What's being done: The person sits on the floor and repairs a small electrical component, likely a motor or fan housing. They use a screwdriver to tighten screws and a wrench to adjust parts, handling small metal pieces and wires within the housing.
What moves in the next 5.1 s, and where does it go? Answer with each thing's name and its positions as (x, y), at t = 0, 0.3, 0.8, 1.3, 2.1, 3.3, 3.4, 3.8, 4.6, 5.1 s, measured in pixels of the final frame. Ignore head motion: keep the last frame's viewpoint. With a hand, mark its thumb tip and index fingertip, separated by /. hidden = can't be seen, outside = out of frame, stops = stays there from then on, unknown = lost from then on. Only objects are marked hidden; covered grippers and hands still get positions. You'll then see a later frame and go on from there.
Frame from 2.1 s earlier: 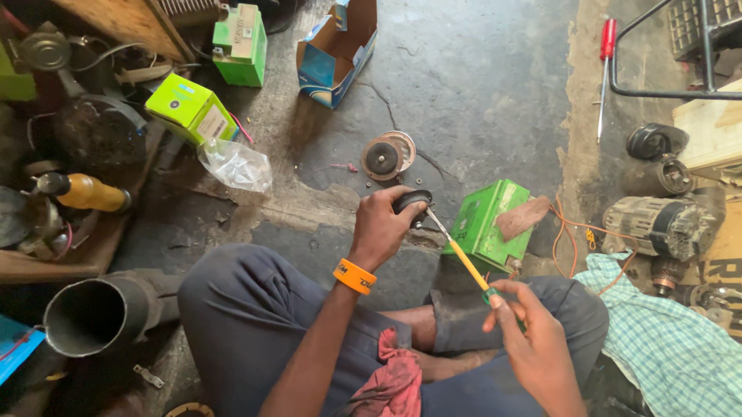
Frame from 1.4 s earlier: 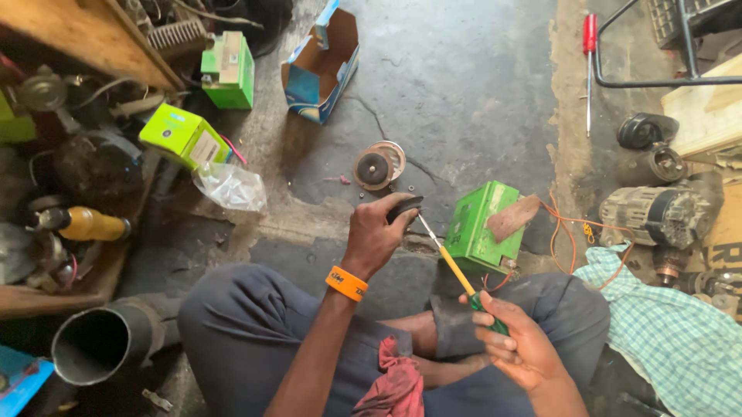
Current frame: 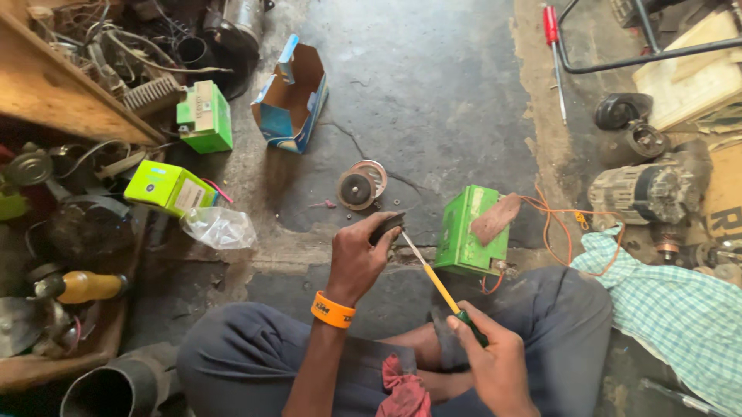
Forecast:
yellow and green screwdriver: (442, 291) (450, 301) (445, 297) (509, 289) (522, 260) (496, 259) (494, 277) (537, 343) (529, 346) (482, 316)
round black metal housing: (387, 228) (392, 231) (384, 231) (419, 250) (469, 321) (439, 278) (431, 273) (434, 291) (442, 304) (403, 279)
small silver wrench: hidden hidden hidden (368, 229) (422, 281) hidden hidden hidden hidden hidden
left hand: (397, 228)/(394, 214) (404, 233)/(403, 213) (398, 233)/(397, 215) (417, 272)/(428, 252) (484, 360)/(470, 329) (440, 275)/(440, 261) (433, 266)/(437, 257) (438, 283)/(438, 280) (447, 296)/(443, 296) (409, 272)/(402, 273)
right hand: (458, 322)/(460, 315) (475, 327)/(454, 335) (474, 324)/(455, 325) (521, 329)/(501, 322) (526, 312)/(499, 293) (515, 287)/(492, 282) (522, 318)/(512, 291) (577, 384)/(571, 354) (562, 384)/(559, 351) (517, 355)/(497, 313)

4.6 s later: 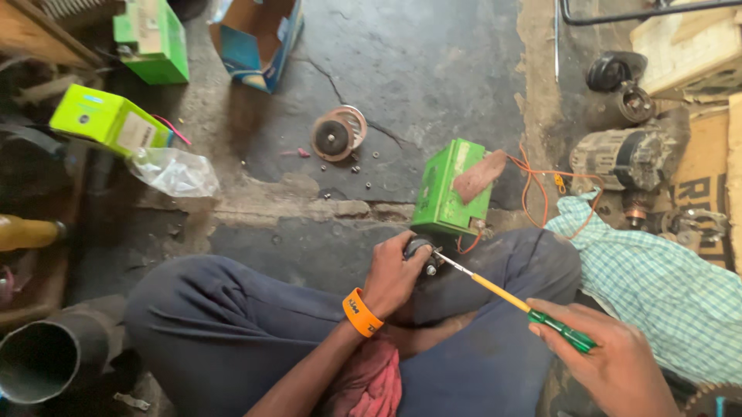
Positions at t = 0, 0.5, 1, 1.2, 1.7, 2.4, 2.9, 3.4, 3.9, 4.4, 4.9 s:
yellow and green screwdriver: (506, 295) (463, 266) (439, 263) (452, 263) (459, 268) (475, 280) (478, 284) (500, 289) (495, 291) (507, 302) (506, 300)
round black metal housing: (421, 255) (383, 229) (370, 217) (373, 222) (384, 222) (392, 222) (401, 231) (404, 235) (408, 240) (414, 245) (413, 246)
left hand: (427, 247)/(422, 247) (390, 221)/(382, 222) (378, 210)/(367, 212) (382, 215)/(370, 218) (391, 214)/(378, 213) (401, 220)/(389, 219) (408, 224)/(403, 221) (411, 220)/(407, 217) (415, 230)/(406, 228) (421, 233)/(411, 235) (422, 235)/(410, 240)
right hand: (534, 330)/(534, 300) (495, 303)/(480, 263) (467, 296)/(459, 265) (482, 287)/(464, 272) (481, 303)/(477, 269) (509, 306)/(487, 303) (509, 318)/(511, 286) (526, 328)/(532, 297) (520, 329)/(525, 296) (544, 346)/(538, 310) (538, 343)/(539, 311)

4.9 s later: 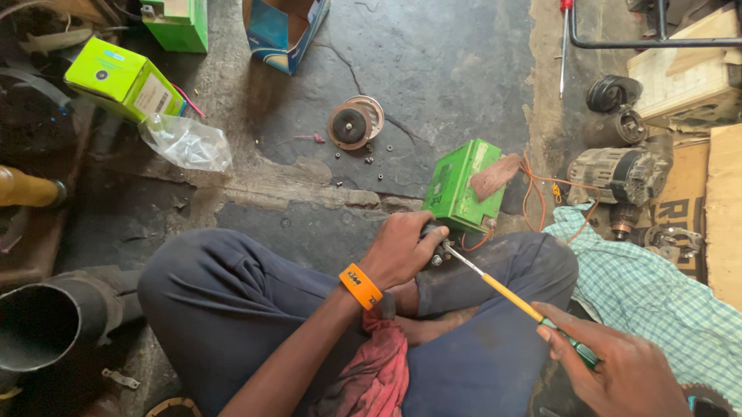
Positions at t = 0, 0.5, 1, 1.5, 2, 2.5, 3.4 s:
yellow and green screwdriver: (514, 298) (512, 299) (506, 282) (497, 268) (487, 271) (469, 267) (456, 265)
round black metal housing: (434, 240) (433, 242) (434, 238) (416, 218) (408, 219) (401, 210) (389, 205)
left hand: (445, 230)/(429, 235) (444, 232)/(428, 235) (444, 229)/(431, 227) (425, 211)/(409, 214) (421, 214)/(404, 215) (412, 207)/(399, 211) (390, 181)/(385, 190)
right hand: (544, 338)/(543, 309) (540, 335)/(540, 305) (530, 308)/(523, 282) (525, 310)/(532, 278) (514, 310)/(513, 270) (494, 302)/(487, 268) (484, 299)/(472, 279)

